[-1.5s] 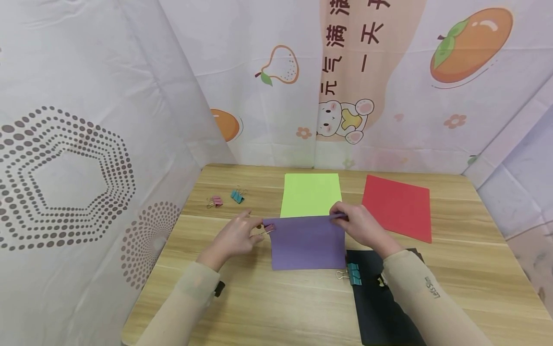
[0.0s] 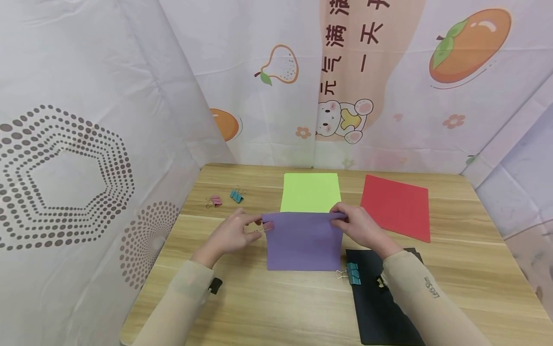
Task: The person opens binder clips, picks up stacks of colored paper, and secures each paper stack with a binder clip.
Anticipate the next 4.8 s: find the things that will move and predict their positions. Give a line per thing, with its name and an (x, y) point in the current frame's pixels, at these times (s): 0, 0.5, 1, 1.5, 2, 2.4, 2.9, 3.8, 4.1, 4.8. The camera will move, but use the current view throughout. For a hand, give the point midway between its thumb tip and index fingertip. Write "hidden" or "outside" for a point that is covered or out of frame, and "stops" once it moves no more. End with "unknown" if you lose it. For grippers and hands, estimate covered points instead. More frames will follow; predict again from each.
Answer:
purple paper stack: (303, 241) (301, 241) (300, 241) (299, 247) (299, 256) (299, 263) (299, 268) (297, 272) stops
pink binder clip: (269, 226) (267, 225) (265, 223) (265, 227) (265, 233) (266, 239) (267, 244) (269, 246) stops
left hand: (259, 228) (258, 226) (257, 224) (258, 228) (259, 236) (259, 242) (260, 247) (260, 253) (255, 256) (257, 250)
right hand: (330, 223) (329, 223) (327, 225) (326, 230) (324, 237) (324, 241) (323, 246) (327, 251) (327, 252) (326, 246)

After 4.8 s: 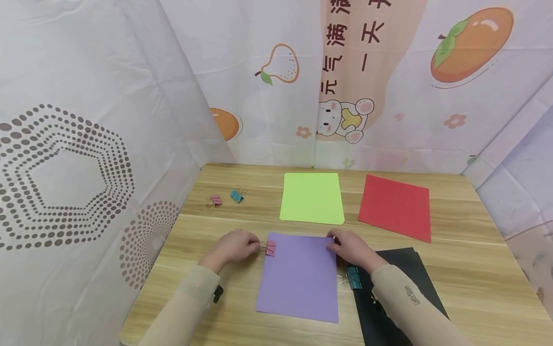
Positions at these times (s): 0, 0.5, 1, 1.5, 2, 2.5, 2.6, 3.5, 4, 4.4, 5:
left hand: (257, 250) (253, 236) (249, 233) (248, 231) (246, 223) (243, 217) (242, 216) (238, 209) (238, 207) (238, 204) (237, 200)
right hand: (327, 246) (330, 244) (334, 242) (338, 241) (343, 240) (354, 236) (356, 236) (366, 236) stops

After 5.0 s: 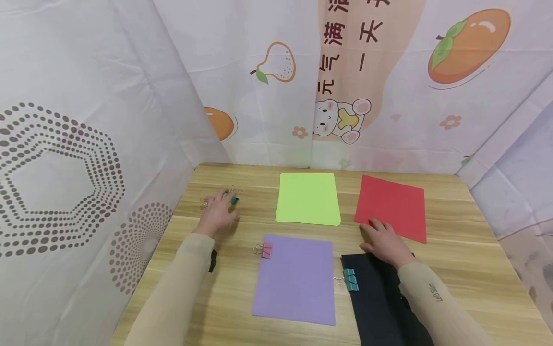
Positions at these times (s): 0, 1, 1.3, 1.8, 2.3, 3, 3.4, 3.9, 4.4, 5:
teal binder clip: (234, 200) (236, 200) (237, 200) (236, 202) (234, 204) (232, 208) (232, 214) (233, 217) stops
left hand: (232, 201) (235, 199) (236, 199) (235, 199) (230, 200) (230, 204) (230, 205) (230, 207) (228, 210) (225, 213)

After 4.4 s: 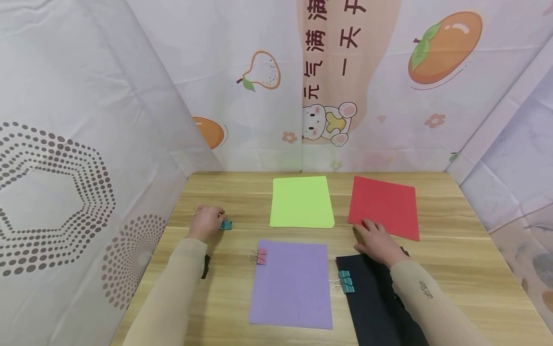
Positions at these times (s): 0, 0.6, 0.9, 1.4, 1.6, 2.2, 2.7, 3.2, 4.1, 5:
left hand: (221, 217) (218, 220) (218, 221) (214, 226) (213, 226) (211, 226) (215, 227) (219, 224) (214, 224) (212, 233)

